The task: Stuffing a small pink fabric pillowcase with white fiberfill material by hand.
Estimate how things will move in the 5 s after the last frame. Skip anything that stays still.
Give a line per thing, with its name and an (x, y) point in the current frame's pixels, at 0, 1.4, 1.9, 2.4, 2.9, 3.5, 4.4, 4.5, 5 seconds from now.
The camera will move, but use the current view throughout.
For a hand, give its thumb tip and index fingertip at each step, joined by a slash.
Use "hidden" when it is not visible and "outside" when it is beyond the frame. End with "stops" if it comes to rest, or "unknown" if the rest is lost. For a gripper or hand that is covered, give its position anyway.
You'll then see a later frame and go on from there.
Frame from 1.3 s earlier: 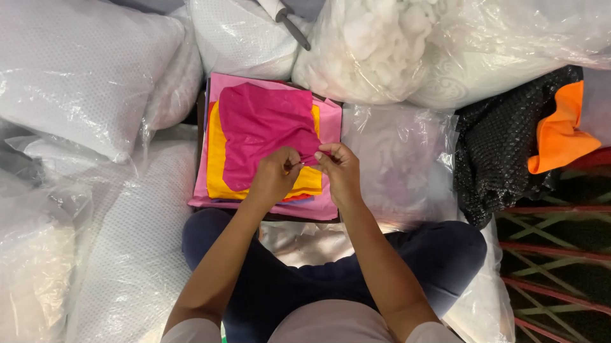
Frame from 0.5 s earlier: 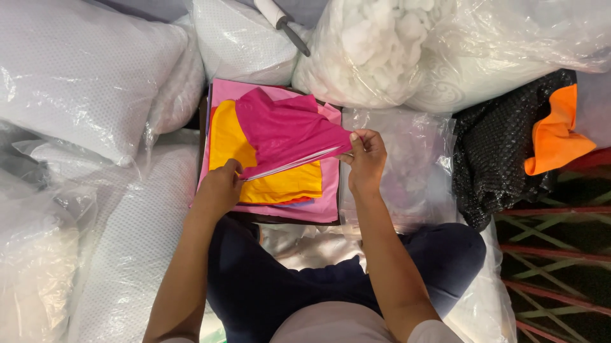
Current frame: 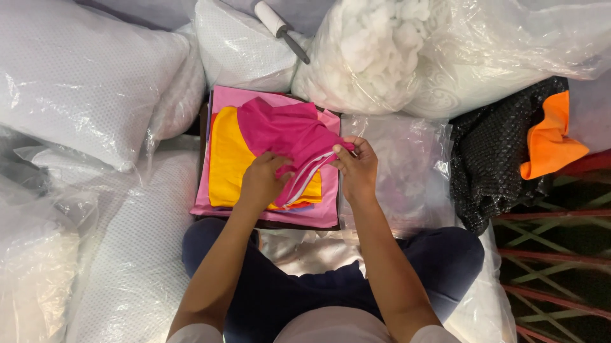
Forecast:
small magenta pillowcase: (294, 141) (286, 154) (288, 159) (292, 156) (296, 144) (294, 123) (289, 150) stops
left hand: (290, 175)/(290, 163) (250, 161)/(253, 161) (248, 151)/(249, 160) (265, 151)/(265, 151) (261, 137)/(253, 121) (241, 112)/(245, 109) (246, 137)/(257, 134) (263, 146)/(261, 139) (242, 133)/(253, 134)
right hand: (335, 145)/(344, 139) (339, 154)/(336, 158) (344, 143)/(327, 149) (340, 145)/(337, 151) (333, 143)/(346, 132) (333, 126)/(349, 107) (328, 148)/(331, 147) (336, 141)/(337, 141) (326, 148)/(332, 141)

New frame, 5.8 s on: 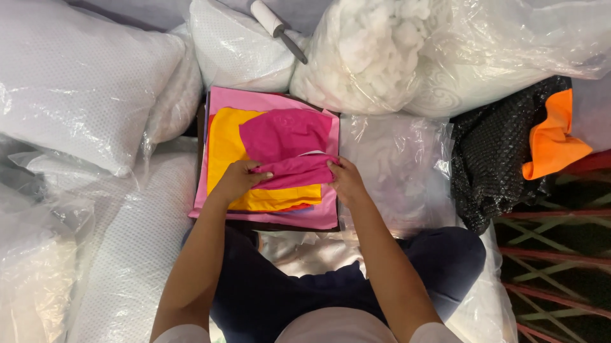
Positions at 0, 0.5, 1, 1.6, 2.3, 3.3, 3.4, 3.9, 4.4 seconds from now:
small magenta pillowcase: (289, 150) (289, 158) (293, 154) (290, 157) (294, 149) (301, 158) (300, 156) (302, 161) (300, 164)
left hand: (271, 175)/(270, 173) (247, 139)/(261, 151) (275, 156)/(268, 151) (241, 134)/(261, 139) (264, 143)/(260, 139) (272, 140)/(270, 146) (274, 142)/(271, 144) (276, 141)/(275, 150) (276, 138)/(275, 148)
right hand: (324, 159)/(323, 154) (325, 155)/(319, 155) (332, 143)/(329, 139) (336, 142)/(336, 145) (334, 133)/(333, 133) (338, 141)/(328, 147) (338, 140)/(327, 147) (339, 141)/(333, 144) (348, 51)/(387, 17)

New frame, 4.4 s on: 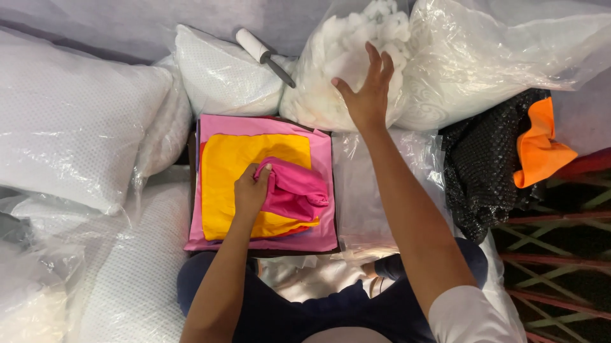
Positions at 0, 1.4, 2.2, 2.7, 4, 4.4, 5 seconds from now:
small magenta pillowcase: (294, 190) (293, 194) (311, 192) stops
large clump of white fiberfill: hidden (375, 82) (352, 71) (364, 63) (353, 79) (340, 89) (343, 81)
left hand: (268, 165)/(268, 174) (279, 175)/(263, 167) (304, 70)/(308, 66) (368, 62)/(346, 58) (322, 103)/(308, 77) (334, 102)/(313, 82) (349, 79)/(334, 76)
right hand: (333, 78)/(369, 44) (371, 96)/(388, 75) (389, 73)/(388, 68) (362, 84)/(365, 80) (362, 99)/(365, 80) (363, 108)/(362, 87) (338, 103)/(345, 69)

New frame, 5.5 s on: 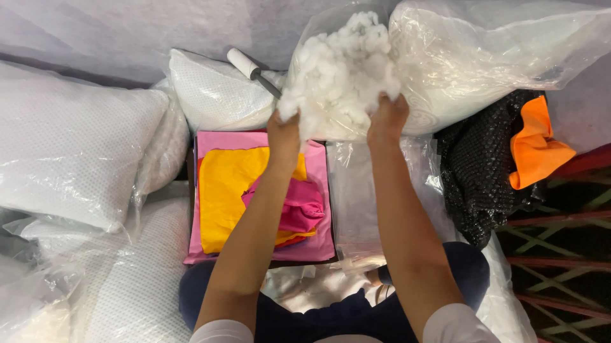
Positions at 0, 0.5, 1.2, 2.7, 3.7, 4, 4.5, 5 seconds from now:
small magenta pillowcase: (294, 205) (294, 205) (294, 205) (294, 205) (272, 212) stops
large clump of white fiberfill: (334, 95) (320, 107) (266, 144) (257, 205) (260, 212) (264, 208) stops
left hand: (307, 106)/(297, 98) (330, 122)/(322, 107) (267, 138)/(260, 126) (250, 195)/(243, 186) (245, 209)/(255, 186) (264, 213)/(261, 196) (252, 206)/(257, 200) (245, 206)/(250, 197)
right hand: (382, 90)/(389, 86) (322, 119)/(328, 107) (379, 119)/(398, 110) (289, 217)/(285, 195) (272, 225)/(270, 206) (267, 226)/(267, 200) (269, 219)/(278, 224) (267, 222)/(269, 221)

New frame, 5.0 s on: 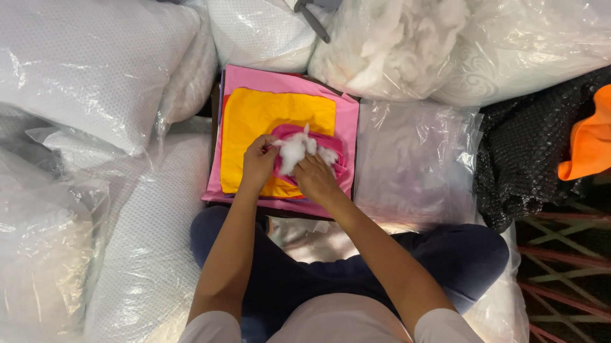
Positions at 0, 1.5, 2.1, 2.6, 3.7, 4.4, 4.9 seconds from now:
large clump of white fiberfill: (300, 151) (309, 153) (314, 151) (314, 151) (314, 151) (314, 151) (308, 153)
small tuft of white fiberfill: hidden hidden hidden (408, 64) (301, 130) (282, 135) (306, 151)
left hand: (275, 148)/(280, 140) (291, 144)/(277, 138) (300, 160)/(280, 127) (282, 126)/(274, 111) (290, 130)/(293, 125) (290, 134)/(290, 126) (298, 146)/(304, 145)
right hand: (292, 169)/(294, 169) (346, 147)/(347, 141) (359, 129)/(377, 114) (410, 75)/(415, 56) (378, 137)/(379, 137) (373, 140)/(377, 130) (316, 160)/(318, 141)

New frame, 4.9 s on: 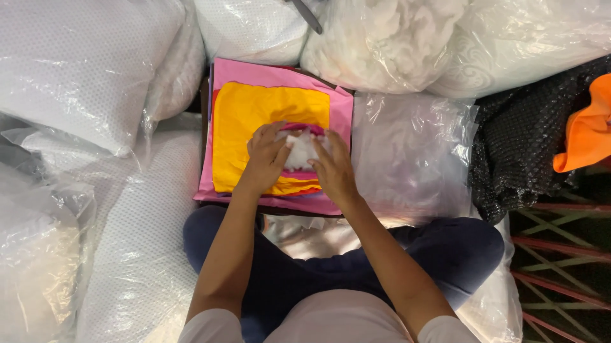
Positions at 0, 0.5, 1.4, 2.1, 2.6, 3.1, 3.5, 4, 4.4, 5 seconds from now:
small magenta pillowcase: (301, 152) (302, 155) (304, 159) (307, 158) (306, 156) (306, 155) (307, 157) (309, 152) (312, 151) (316, 153)
large clump of white fiberfill: (301, 150) (295, 152) (308, 158) (309, 157) (310, 152) (308, 153) (310, 155) (309, 149) (314, 147) (317, 148)
left hand: (291, 143)/(297, 142) (266, 140)/(275, 141) (275, 148)/(276, 144) (289, 153)/(282, 139) (278, 133)/(277, 142) (292, 154)/(277, 144) (295, 144)/(283, 137) (294, 141)/(288, 134) (292, 138)/(287, 133) (291, 141)/(276, 132)
right hand: (310, 157)/(311, 138) (287, 167)/(284, 153) (345, 150)/(347, 151) (329, 154)/(332, 150) (337, 136)/(337, 140) (317, 156)/(338, 133) (326, 141)/(335, 142) (336, 137)/(346, 119) (336, 140)/(342, 142) (428, 29)/(458, 5)

